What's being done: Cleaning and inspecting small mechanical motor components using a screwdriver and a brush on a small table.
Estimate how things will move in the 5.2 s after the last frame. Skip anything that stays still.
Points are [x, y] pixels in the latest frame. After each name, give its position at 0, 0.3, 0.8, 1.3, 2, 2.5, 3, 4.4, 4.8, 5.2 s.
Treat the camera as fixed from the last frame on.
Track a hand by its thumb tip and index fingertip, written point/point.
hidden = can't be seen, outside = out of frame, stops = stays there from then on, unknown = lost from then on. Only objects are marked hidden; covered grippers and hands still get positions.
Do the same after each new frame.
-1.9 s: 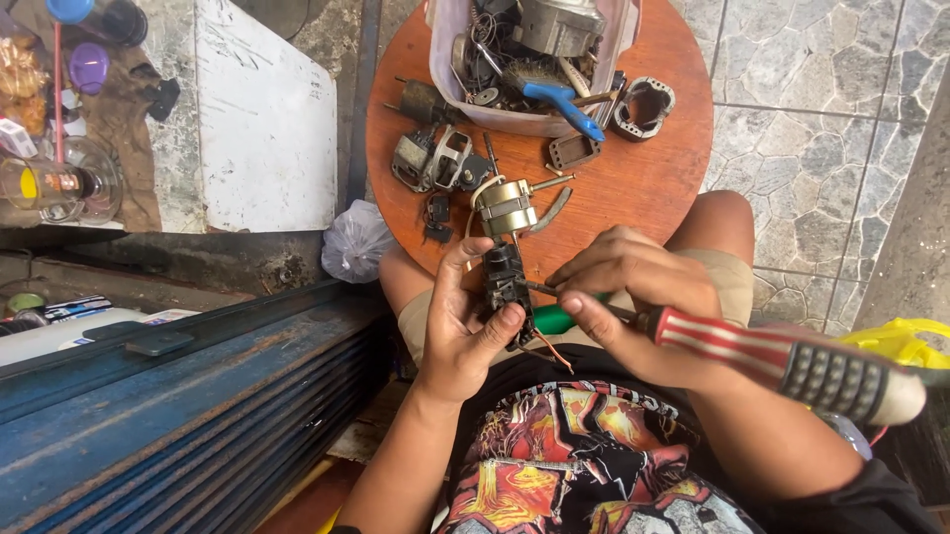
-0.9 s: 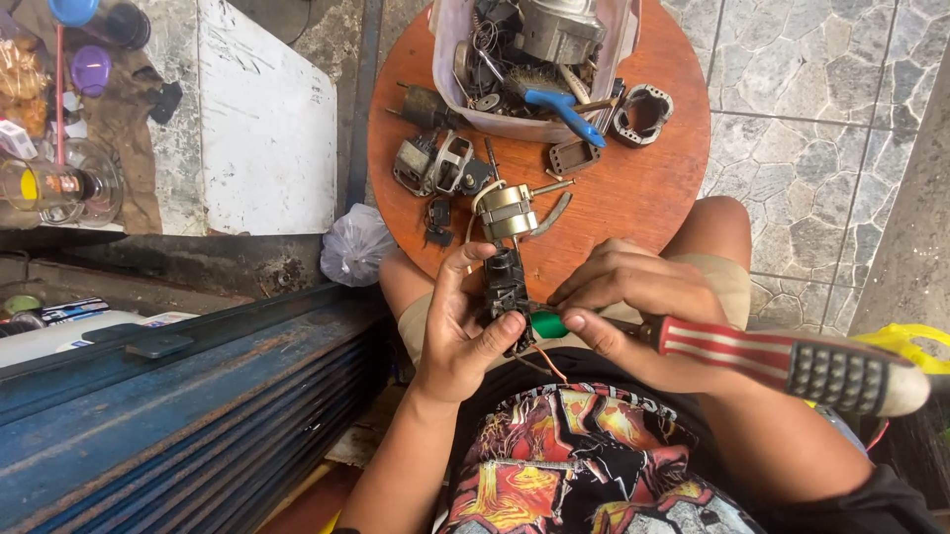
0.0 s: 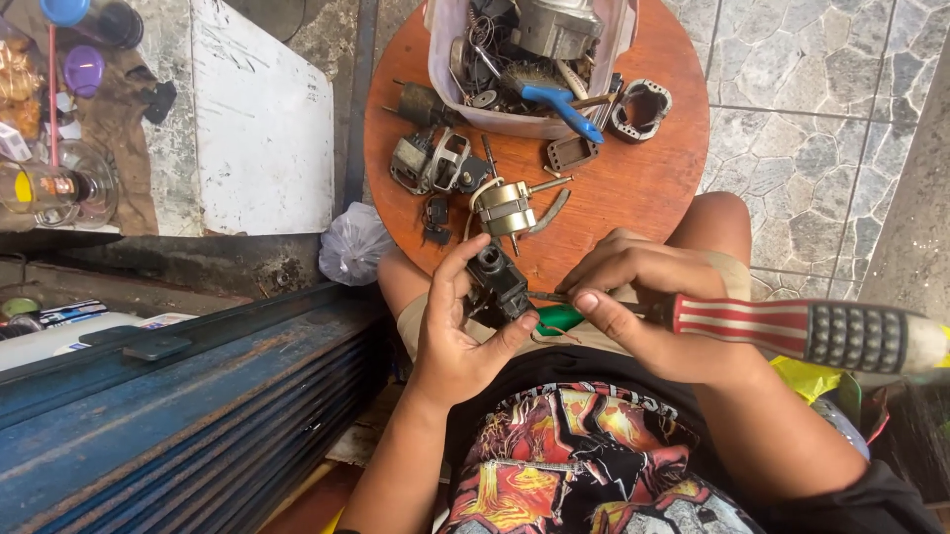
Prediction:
screwdriver with stars-and-stripes handle: [742, 322] [760, 306] [739, 321] [773, 308] [727, 327] [755, 313] [737, 324] [709, 330] [751, 304] [720, 329]
black motor housing with wires: [500, 285] [503, 292] [521, 298] [513, 296] [520, 292] [511, 292] [515, 294] [513, 293] [487, 284] [497, 290]
left hand: [530, 318]/[486, 242] [535, 328]/[496, 247] [548, 341]/[521, 252] [538, 335]/[506, 246] [545, 334]/[516, 247] [535, 330]/[505, 245] [541, 335]/[512, 247] [538, 331]/[511, 246] [502, 313]/[477, 233] [501, 314]/[488, 235]
right hand: [579, 299]/[583, 304] [594, 298]/[599, 304] [576, 314]/[578, 322] [611, 298]/[611, 304] [569, 316]/[570, 318] [594, 300]/[595, 307] [573, 312]/[574, 317] [558, 315]/[558, 314] [600, 287]/[596, 288] [565, 305]/[564, 302]

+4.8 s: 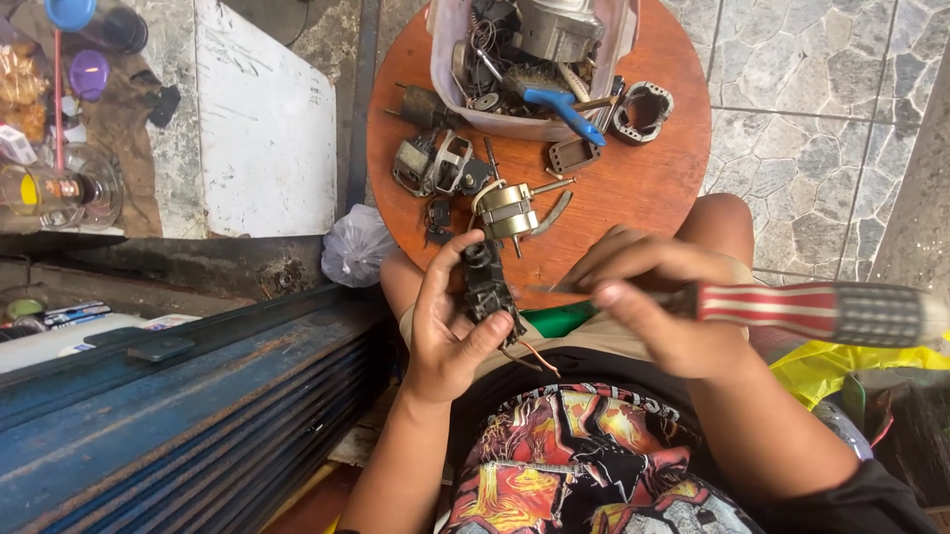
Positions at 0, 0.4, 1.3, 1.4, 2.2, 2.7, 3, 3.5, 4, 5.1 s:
screwdriver with stars-and-stripes handle: [751, 306] [721, 331] [714, 340] [746, 331] [755, 317] [730, 359] [779, 319] [737, 289] [724, 209] [711, 204]
black motor housing with wires: [488, 288] [498, 294] [512, 296] [502, 294] [514, 323] [520, 334] [502, 304] [507, 299] [499, 299] [512, 315]
left hand: [503, 316]/[478, 237] [502, 317]/[489, 239] [527, 332]/[506, 248] [521, 330]/[499, 248] [529, 368]/[521, 281] [541, 377]/[544, 289] [517, 345]/[498, 264] [491, 305]/[493, 244] [513, 324]/[494, 273] [514, 323]/[511, 257]
right hand: [600, 290]/[596, 291] [566, 308]/[565, 305] [556, 322]/[552, 319] [575, 311]/[571, 313] [590, 304]/[588, 312] [572, 335]/[565, 325] [630, 295]/[593, 278] [575, 281]/[572, 265] [565, 266]/[566, 270] [579, 257]/[563, 270]

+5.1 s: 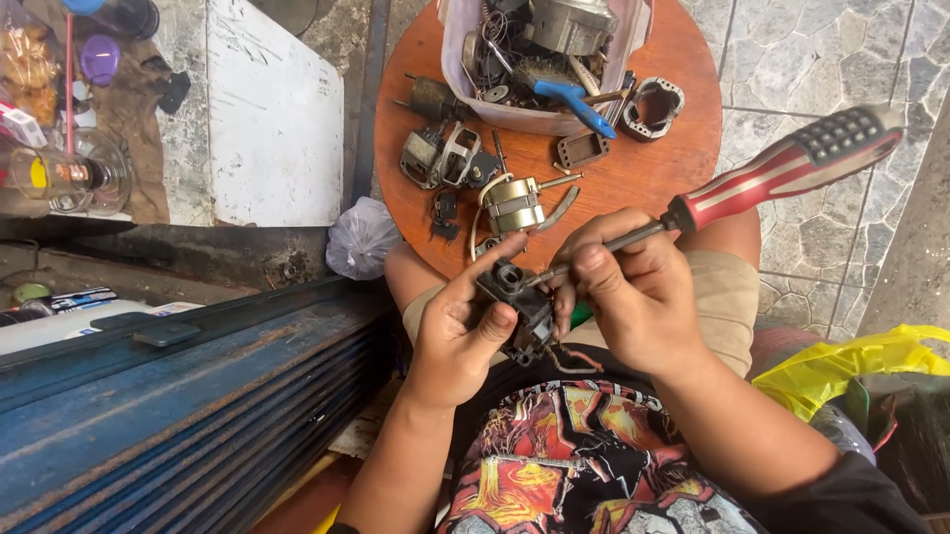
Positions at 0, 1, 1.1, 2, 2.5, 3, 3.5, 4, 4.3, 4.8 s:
screwdriver with stars-and-stripes handle: [724, 196] [728, 173] [721, 186] [702, 246] [703, 248] [729, 214] [713, 238] [731, 250] [701, 256] [710, 254]
black motor housing with wires: [518, 306] [517, 288] [513, 291] [506, 304] [516, 309] [516, 293] [514, 289] [512, 282] stops
left hand: [520, 313]/[519, 247] [511, 301]/[509, 232] [508, 303]/[509, 236] [533, 316]/[488, 257] [540, 322]/[504, 270] [518, 313]/[498, 235] [533, 308]/[510, 235] [544, 307]/[506, 254] [550, 299]/[514, 251] [551, 301]/[509, 253]
right hand: [588, 248]/[572, 260] [606, 234]/[586, 248] [595, 242]/[577, 255] [552, 279]/[542, 303] [552, 282]/[540, 298] [576, 258]/[561, 270] [557, 268]/[546, 279] [567, 265]/[558, 276] [549, 270]/[542, 277] [557, 272]/[547, 279]

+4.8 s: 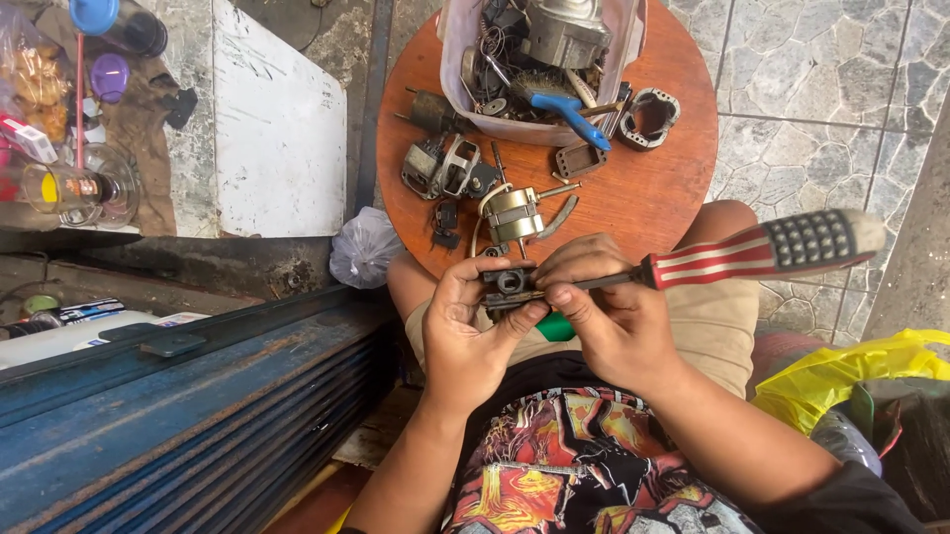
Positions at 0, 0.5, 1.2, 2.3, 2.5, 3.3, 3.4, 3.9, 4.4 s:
screwdriver with stars-and-stripes handle: [702, 263] [719, 244] [721, 250] [710, 283] [692, 228] [698, 257] [698, 258] [693, 285] [712, 266]
black motor housing with wires: [511, 288] [508, 288] [490, 289] [491, 292] [490, 295] [491, 298] [496, 304] [494, 306] [491, 310]
left hand: [548, 310]/[507, 262] [542, 300]/[499, 267] [466, 275]/[477, 240] [482, 277]/[477, 251] [490, 285]/[470, 258] [456, 268]/[500, 234] [465, 275]/[504, 239] stops
right hand: [553, 281]/[544, 288] [562, 274]/[550, 284] [568, 270]/[557, 275] [543, 277]/[539, 281] [554, 252]/[549, 271] [544, 274]/[537, 276] [543, 274]/[536, 279] [533, 298]/[524, 298] [554, 291]/[545, 293]

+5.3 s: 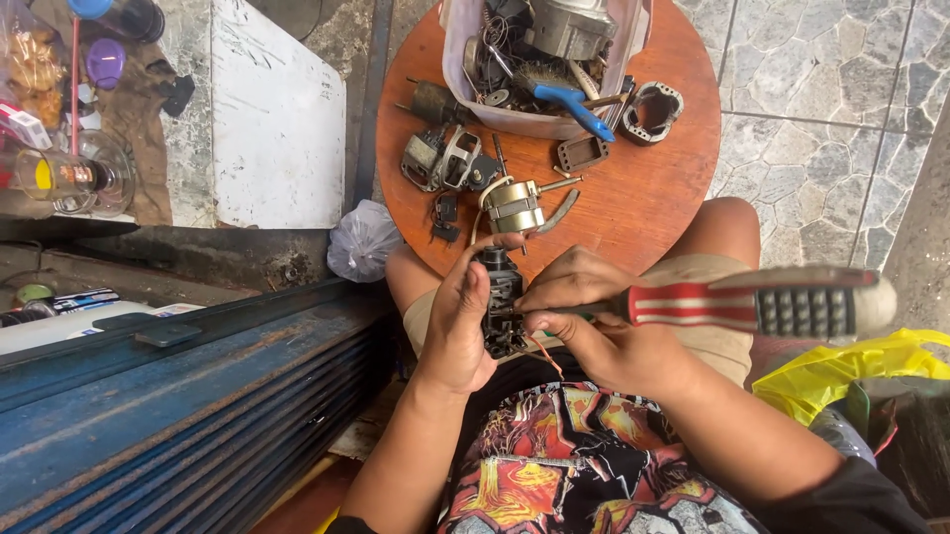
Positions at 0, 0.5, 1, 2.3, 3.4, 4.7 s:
screwdriver with stars-and-stripes handle: [695, 306] [701, 327] [703, 291] [708, 324] [708, 283] [718, 325]
left hand: [467, 265]/[509, 237] [474, 269]/[507, 240] [469, 275]/[495, 234] [456, 265]/[488, 228] [457, 260]/[493, 224] [441, 267]/[500, 232]
right hand: [521, 312]/[510, 309] [533, 323]/[523, 321] [534, 313]/[531, 309] [524, 309]/[519, 310] [537, 299]/[530, 303] [530, 307]/[524, 307]

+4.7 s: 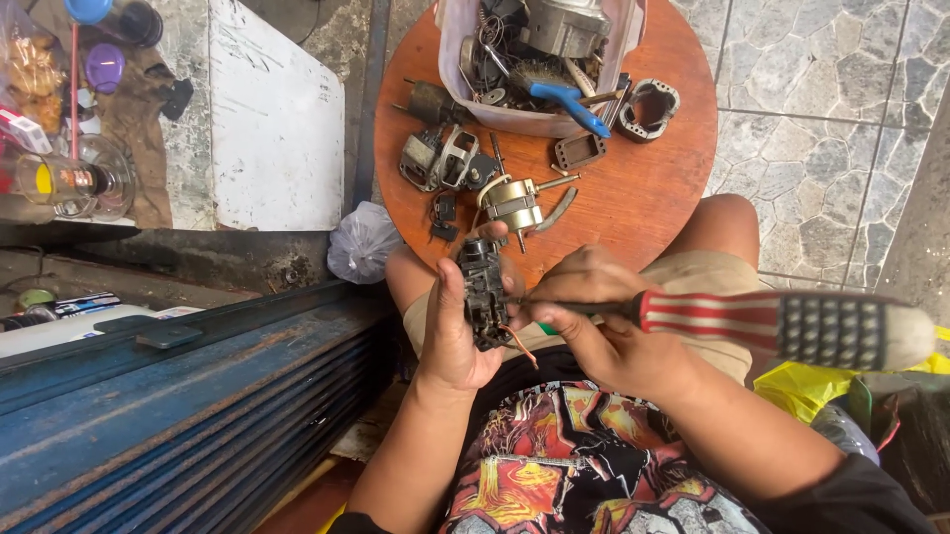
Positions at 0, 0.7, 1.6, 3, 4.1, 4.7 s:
screwdriver with stars-and-stripes handle: [715, 317] [728, 220] [537, 233] [706, 287] [721, 288] [746, 278]
black motor housing with wires: [484, 292] [478, 291] [492, 292] [489, 279] [520, 286] [508, 283]
left hand: [440, 263]/[500, 229] [430, 254]/[503, 230] [461, 254]/[501, 214] [440, 249]/[506, 222] [545, 332]/[505, 245] [547, 329]/[484, 255]
right hand: [528, 301]/[522, 302] [575, 253]/[568, 272] [502, 295]/[511, 289] [547, 269]/[544, 260] [556, 277]/[546, 274] [573, 260]/[565, 254]

